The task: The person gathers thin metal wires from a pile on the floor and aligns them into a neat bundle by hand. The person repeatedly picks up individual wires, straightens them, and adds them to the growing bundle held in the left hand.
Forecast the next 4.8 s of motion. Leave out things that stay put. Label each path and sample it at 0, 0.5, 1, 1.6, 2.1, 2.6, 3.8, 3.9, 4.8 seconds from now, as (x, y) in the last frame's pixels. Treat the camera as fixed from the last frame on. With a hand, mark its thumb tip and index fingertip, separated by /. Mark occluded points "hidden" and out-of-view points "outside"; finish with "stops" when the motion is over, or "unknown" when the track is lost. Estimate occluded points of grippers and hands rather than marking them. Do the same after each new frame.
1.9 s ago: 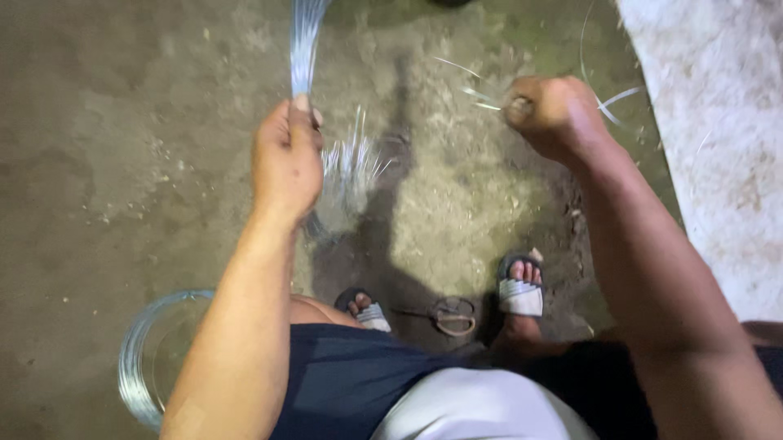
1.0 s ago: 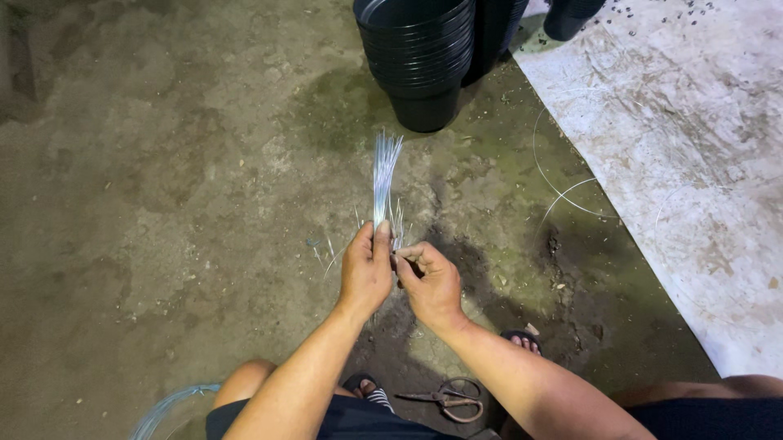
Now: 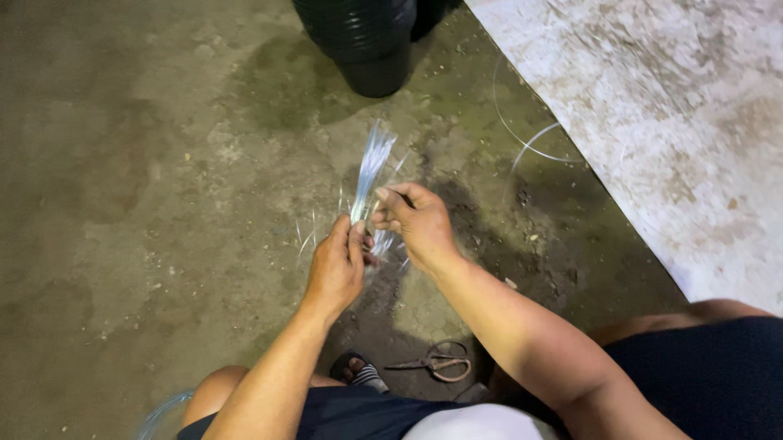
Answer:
bundle of thin silver wires: (357, 220) (346, 217) (287, 208) (278, 211) (282, 192) (323, 203) (390, 237) (390, 235) (403, 249)
long curved wire strands: (526, 145) (526, 145) (526, 145) (511, 139) (487, 117) (455, 172) (417, 219) (420, 197) (476, 164)
left hand: (361, 227)/(363, 234) (347, 225)/(350, 235) (297, 208)/(301, 226) (283, 212)/(289, 227) (290, 195)/(302, 210) (331, 198)/(349, 207) (408, 234)/(421, 233) (411, 236)/(424, 238) (421, 250)/(429, 254)
right hand: (385, 193)/(381, 193) (376, 184)/(372, 187) (514, 162)/(520, 149) (509, 148)/(512, 147) (488, 126)/(487, 129) (464, 182)/(461, 186) (438, 250)/(417, 220) (464, 219)/(424, 201) (499, 126)/(487, 131)

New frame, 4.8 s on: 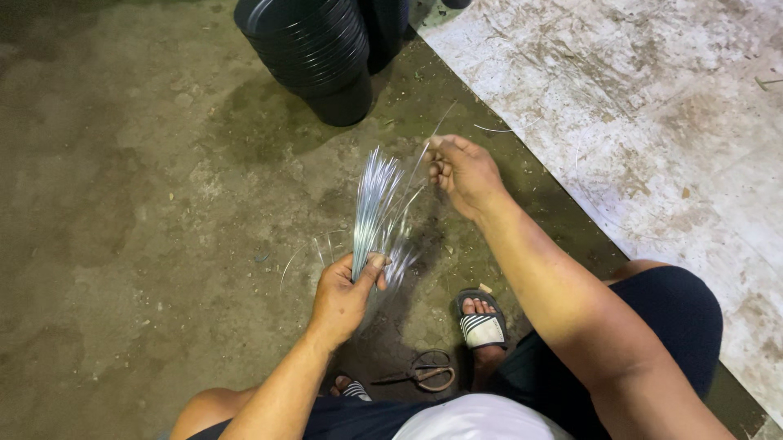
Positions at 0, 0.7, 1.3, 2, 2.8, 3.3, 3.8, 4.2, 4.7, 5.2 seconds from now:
bundle of thin silver wires: (361, 262) (354, 257) (351, 256) (353, 254) (366, 257) (371, 251) (369, 253) (366, 238) (345, 221) (244, 251)
long curved wire strands: (414, 174) (409, 191) (425, 190) hidden hidden hidden hidden hidden hidden hidden
left hand: (378, 260)/(388, 264) (374, 249)/(382, 260) (370, 247)/(379, 248) (372, 246)/(379, 249) (383, 256)/(387, 263) (378, 256)/(377, 260) (375, 257)/(376, 263) (373, 251)/(374, 255) (338, 231)/(346, 261) (249, 261)/(259, 288)
right hand: (436, 141)/(428, 147) (435, 173)/(435, 173) (474, 154)/(467, 154) (384, 238)/(380, 240) (398, 213)/(398, 215) (391, 220)/(383, 224) (384, 228)/(367, 224) (375, 202)/(375, 217) (337, 183)/(342, 200) (546, 133)/(548, 140)

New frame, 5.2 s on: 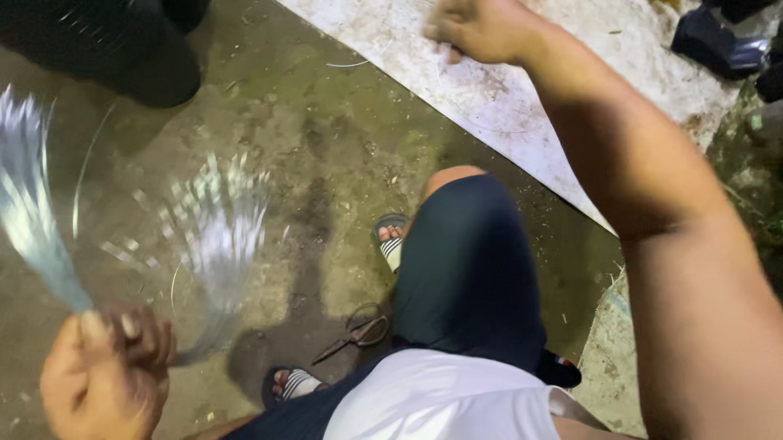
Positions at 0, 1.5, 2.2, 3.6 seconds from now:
bundle of thin silver wires: (83, 308) (235, 135) (222, 154) (186, 214)
single thin wire: hidden (323, 189) (325, 144) (196, 144)
left hand: (96, 319)/(132, 339) (235, 133)/(257, 147) (227, 159)/(247, 174) (195, 223)/(216, 234)
right hand: (428, 35)/(433, 43) (329, 189)/(330, 185) (340, 141)/(334, 140) (205, 164)/(201, 157)

